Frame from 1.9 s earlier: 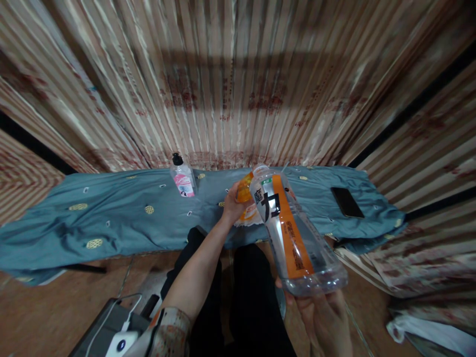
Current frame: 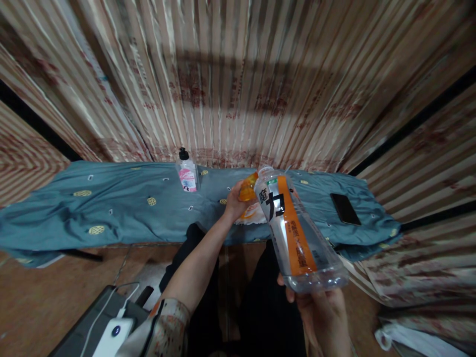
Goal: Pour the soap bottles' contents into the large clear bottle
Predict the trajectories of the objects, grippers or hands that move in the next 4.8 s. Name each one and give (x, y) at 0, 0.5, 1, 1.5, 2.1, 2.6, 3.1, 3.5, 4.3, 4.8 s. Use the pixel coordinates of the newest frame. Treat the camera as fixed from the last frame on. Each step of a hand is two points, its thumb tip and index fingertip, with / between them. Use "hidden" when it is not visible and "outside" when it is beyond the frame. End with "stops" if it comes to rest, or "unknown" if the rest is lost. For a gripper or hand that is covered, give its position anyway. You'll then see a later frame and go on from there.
right hand: (312, 278)/(302, 271) (313, 277)/(304, 261) (312, 276)/(303, 259) (313, 276)/(302, 259) (311, 276)/(301, 262) (312, 277)/(300, 263) (312, 278)/(302, 262) stops

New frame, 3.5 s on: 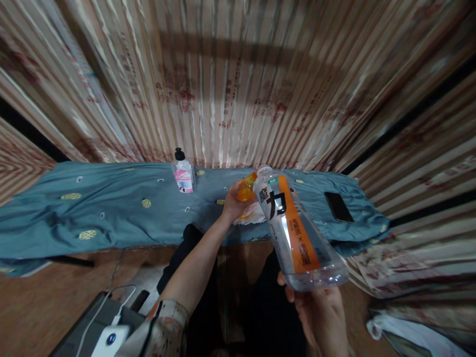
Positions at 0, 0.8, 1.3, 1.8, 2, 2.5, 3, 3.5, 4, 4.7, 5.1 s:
left hand: (257, 198)/(250, 184) (256, 199)/(249, 184) (257, 198)/(249, 184) (257, 198)/(249, 184) (257, 198)/(250, 184) (257, 199)/(249, 184) (257, 199)/(248, 184) (257, 199)/(248, 184) (249, 188)/(249, 183) (243, 183)/(248, 183) (243, 183)/(248, 183)

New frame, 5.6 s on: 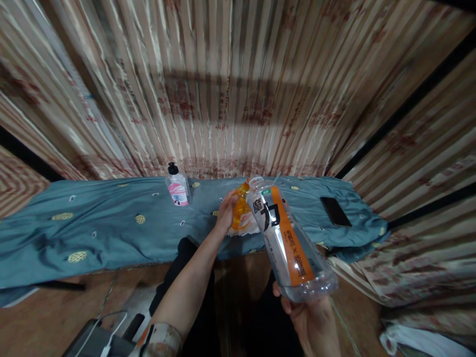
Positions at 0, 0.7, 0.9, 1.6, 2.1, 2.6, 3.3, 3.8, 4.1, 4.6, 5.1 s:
left hand: (237, 195)/(242, 195) (236, 194)/(241, 193) (239, 196)/(241, 193) (238, 193)/(241, 191) (248, 202)/(240, 191) (248, 204)/(239, 192) (249, 205)/(240, 192) (245, 201)/(240, 191) (242, 196)/(241, 193) (244, 200)/(241, 191) (245, 202)/(240, 192)
right hand: (307, 287)/(298, 277) (306, 286)/(295, 280) (306, 282)/(296, 273) (308, 275)/(297, 272) (306, 274)/(293, 270) (310, 275)/(301, 268) (312, 277)/(300, 273) (311, 274)/(304, 268) (312, 279)/(303, 276) stops

